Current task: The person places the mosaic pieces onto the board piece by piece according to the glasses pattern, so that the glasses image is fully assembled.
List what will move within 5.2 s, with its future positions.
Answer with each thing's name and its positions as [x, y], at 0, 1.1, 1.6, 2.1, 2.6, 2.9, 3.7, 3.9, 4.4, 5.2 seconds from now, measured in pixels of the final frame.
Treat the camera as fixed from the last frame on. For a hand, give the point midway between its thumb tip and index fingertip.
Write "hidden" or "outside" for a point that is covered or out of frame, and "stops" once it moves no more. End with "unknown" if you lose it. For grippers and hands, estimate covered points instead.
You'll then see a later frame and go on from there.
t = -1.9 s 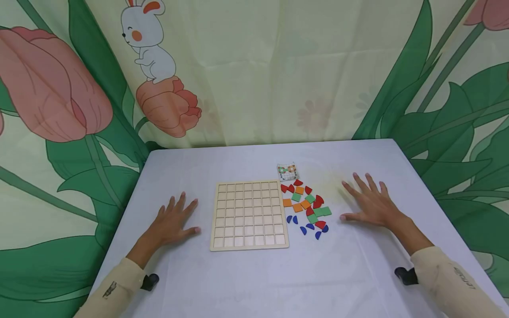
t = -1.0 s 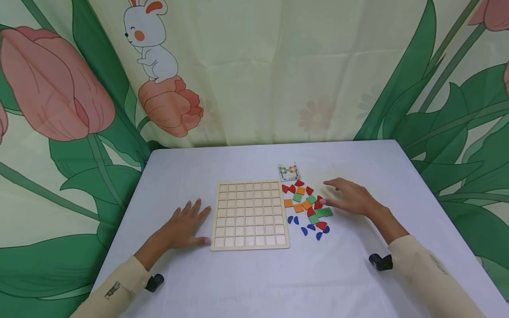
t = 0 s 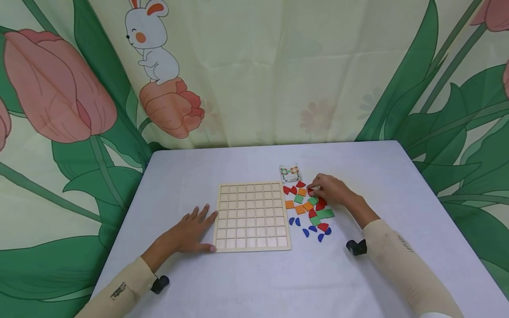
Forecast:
red quarter-circle tile: [310, 192] [308, 188] [300, 191] [293, 192] [288, 191] [283, 191] [277, 193] stops
right hand: [312, 193] [308, 192] [301, 194] [293, 196] [288, 195] [283, 195] [278, 195] [279, 196] [279, 197] [288, 186]

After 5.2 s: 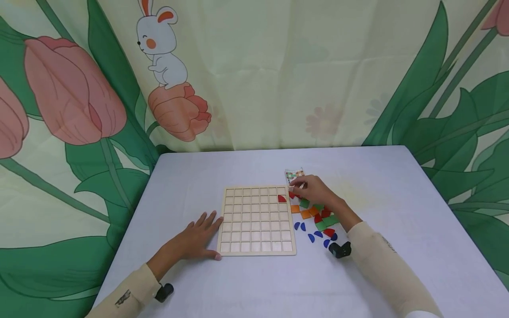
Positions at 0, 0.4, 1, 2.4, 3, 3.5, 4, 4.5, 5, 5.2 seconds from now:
orange square tile: hidden [307, 196] [308, 196] [298, 193] [294, 193] [288, 195] [281, 196] [277, 197] stops
right hand: [293, 190] [310, 196] [310, 196] [301, 193] [298, 194] [292, 196] [284, 197] [279, 198] [276, 199] [275, 199]

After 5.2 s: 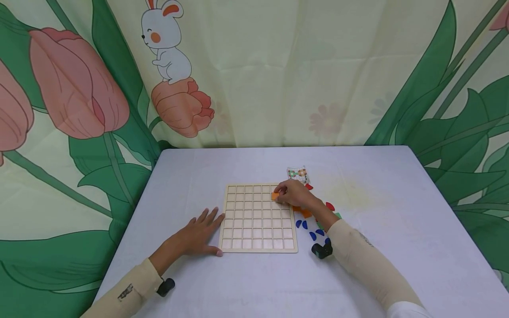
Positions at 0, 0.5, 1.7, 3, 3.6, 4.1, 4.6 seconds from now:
right hand: [277, 198] [277, 198] [294, 184] [311, 185] [311, 186] [312, 188] [307, 188]

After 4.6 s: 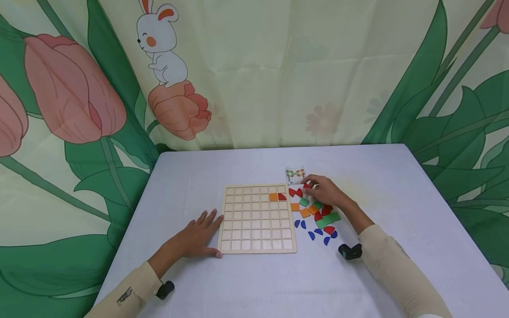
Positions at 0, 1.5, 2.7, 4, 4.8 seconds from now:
red quarter-circle tile: [307, 185] [287, 191] [270, 195] [264, 198] [264, 197]
right hand: [305, 188] [289, 193] [272, 196] [268, 198] [292, 194]

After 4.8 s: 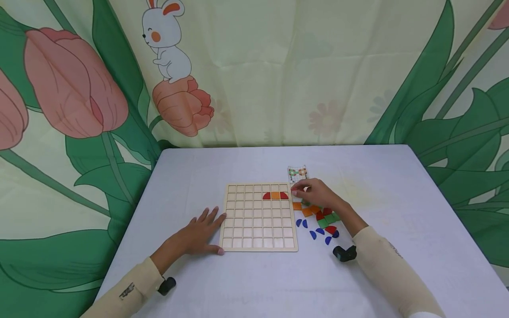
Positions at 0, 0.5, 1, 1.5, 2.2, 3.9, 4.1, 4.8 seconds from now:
orange square tile: [315, 209] [315, 209] [315, 209] [314, 209] [314, 208] [302, 206] [300, 205] [291, 204]
right hand: [295, 193] [312, 204] [318, 209] [316, 210] [314, 212] [303, 209] [302, 208] [293, 207]

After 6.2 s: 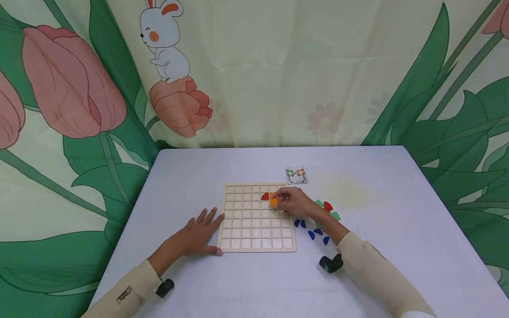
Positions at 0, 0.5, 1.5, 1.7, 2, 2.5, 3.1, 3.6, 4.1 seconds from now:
right hand: [277, 204] [270, 206] [267, 206] [267, 206] [267, 205] [277, 206] [310, 192] [326, 199] [329, 205]

